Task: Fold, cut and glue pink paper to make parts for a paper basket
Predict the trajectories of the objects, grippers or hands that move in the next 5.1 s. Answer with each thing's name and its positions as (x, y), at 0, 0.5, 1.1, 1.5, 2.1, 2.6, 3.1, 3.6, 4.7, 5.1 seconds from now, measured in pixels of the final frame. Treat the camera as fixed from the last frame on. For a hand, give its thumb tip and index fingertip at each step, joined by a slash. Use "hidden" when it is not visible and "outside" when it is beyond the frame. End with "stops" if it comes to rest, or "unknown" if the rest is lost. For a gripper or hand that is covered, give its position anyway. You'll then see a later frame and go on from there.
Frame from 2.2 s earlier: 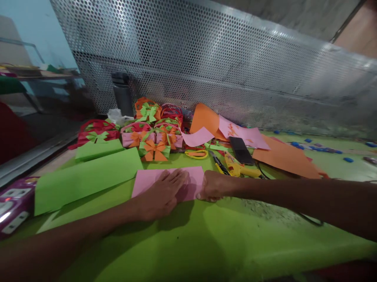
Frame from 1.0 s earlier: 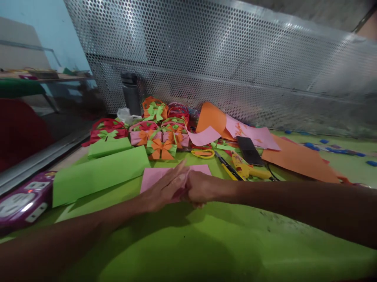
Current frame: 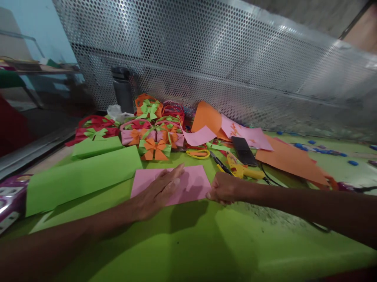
pink rectangular paper sheet: (171, 185) (172, 185) (190, 187) (193, 186) (192, 188) (187, 188) (190, 188) (189, 188) (177, 184) (178, 183)
left hand: (179, 181)/(184, 165) (183, 188)/(187, 171) (194, 181)/(198, 174) (186, 209)/(180, 213) (172, 208)/(164, 211) (149, 196)/(135, 205) (171, 214)/(175, 198) (180, 208)/(184, 206) (187, 198)/(187, 204) (182, 193)/(178, 201)
right hand: (210, 198)/(221, 203) (223, 199)/(232, 206) (198, 210)/(199, 214) (199, 207)/(198, 210) (198, 215)/(198, 214) (198, 213)/(198, 214) (198, 213)/(193, 209) (224, 221)/(217, 219) (205, 200)/(209, 209) (205, 194)/(210, 205)

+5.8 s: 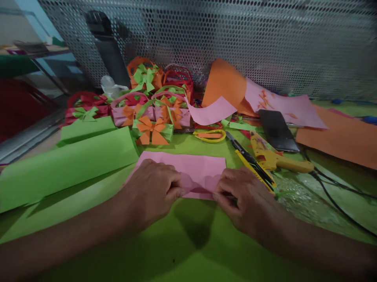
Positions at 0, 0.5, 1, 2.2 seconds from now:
pink rectangular paper sheet: (178, 175) (178, 176) (178, 176) (169, 179)
left hand: (183, 187)/(174, 196) (180, 186)/(171, 197) (177, 186)/(172, 195) (178, 202)/(201, 198)
right hand: (219, 192)/(226, 205) (218, 191)/(225, 204) (218, 190)/(225, 202) (221, 185)/(225, 193)

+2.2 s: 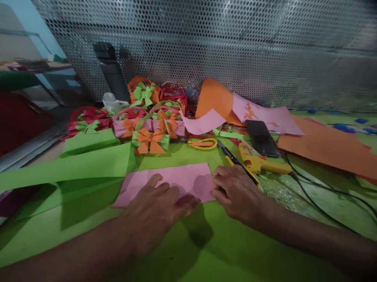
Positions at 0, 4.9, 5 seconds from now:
right hand: (214, 189)/(218, 195) (215, 197)/(223, 196) (218, 194)/(226, 194)

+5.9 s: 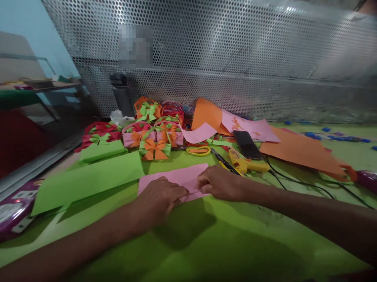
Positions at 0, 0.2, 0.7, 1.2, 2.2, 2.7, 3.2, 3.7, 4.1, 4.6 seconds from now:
pink rectangular paper sheet: (176, 183) (182, 187) (184, 188) (184, 189) (184, 189) (185, 188) (184, 188) (184, 189) (185, 188) (190, 182)
left hand: (179, 196)/(185, 203) (179, 197)/(189, 199) (162, 206)/(164, 211) (150, 203)/(149, 213) (145, 202)/(137, 214) (148, 205)/(175, 192) (154, 211)/(181, 203) (141, 208)/(168, 201) (117, 215)/(148, 205) (171, 193)/(171, 195)
right hand: (206, 191)/(204, 196) (207, 197)/(201, 200) (201, 197)/(205, 202) (199, 197)/(206, 202) (201, 195)/(206, 202) (202, 199)/(195, 199) (200, 212)/(190, 207) (202, 211)/(192, 208) (205, 211)/(190, 206) (199, 203)/(190, 202)

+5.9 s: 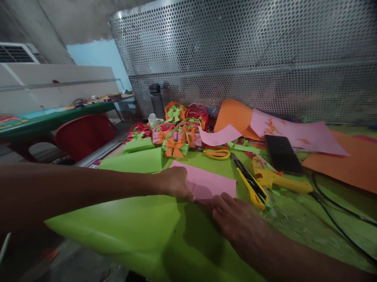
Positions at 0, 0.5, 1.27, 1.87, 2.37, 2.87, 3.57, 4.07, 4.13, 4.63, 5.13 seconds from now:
pink rectangular paper sheet: (201, 184) (196, 183) (197, 184) (195, 184) (194, 184) (192, 173) (194, 181) (202, 174) (203, 172) (211, 165) (208, 164)
left hand: (195, 202)/(179, 192) (192, 201)/(174, 189) (179, 194)/(167, 192) (157, 184)/(143, 188) (174, 171)/(170, 176) (194, 186)/(195, 187) (194, 189)/(198, 194) (184, 172)/(192, 179) (184, 169)/(192, 176) (175, 155)/(185, 160) (165, 140)/(172, 143)
right hand: (223, 223)/(215, 219) (222, 219)/(210, 211) (220, 220)/(212, 213) (218, 216)/(211, 211) (228, 217)/(214, 210) (227, 200)/(219, 200) (209, 196)/(205, 194) (217, 190)/(212, 189) (220, 189)/(213, 187) (226, 182)/(219, 182) (231, 176)/(224, 185)

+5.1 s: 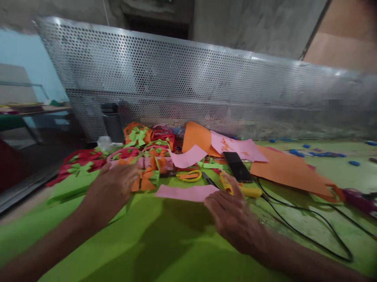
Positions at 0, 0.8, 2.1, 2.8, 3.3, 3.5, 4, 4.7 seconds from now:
pink rectangular paper sheet: (188, 193) (186, 217) (186, 215) (178, 198) (174, 217) (175, 215) (165, 202) (162, 187)
left hand: (133, 176)/(143, 176) (179, 228)/(181, 230) (175, 219)/(175, 223) (156, 203)/(161, 186) (173, 240)/(188, 216) (178, 235)/(184, 227) (158, 220)/(172, 215) (150, 200)/(161, 195)
right hand: (213, 203)/(207, 213) (202, 234)/(191, 230) (203, 229)/(192, 224) (208, 209)/(200, 208) (202, 227)/(195, 228) (199, 236)/(186, 227) (207, 221)/(194, 218) (213, 209)/(203, 205)

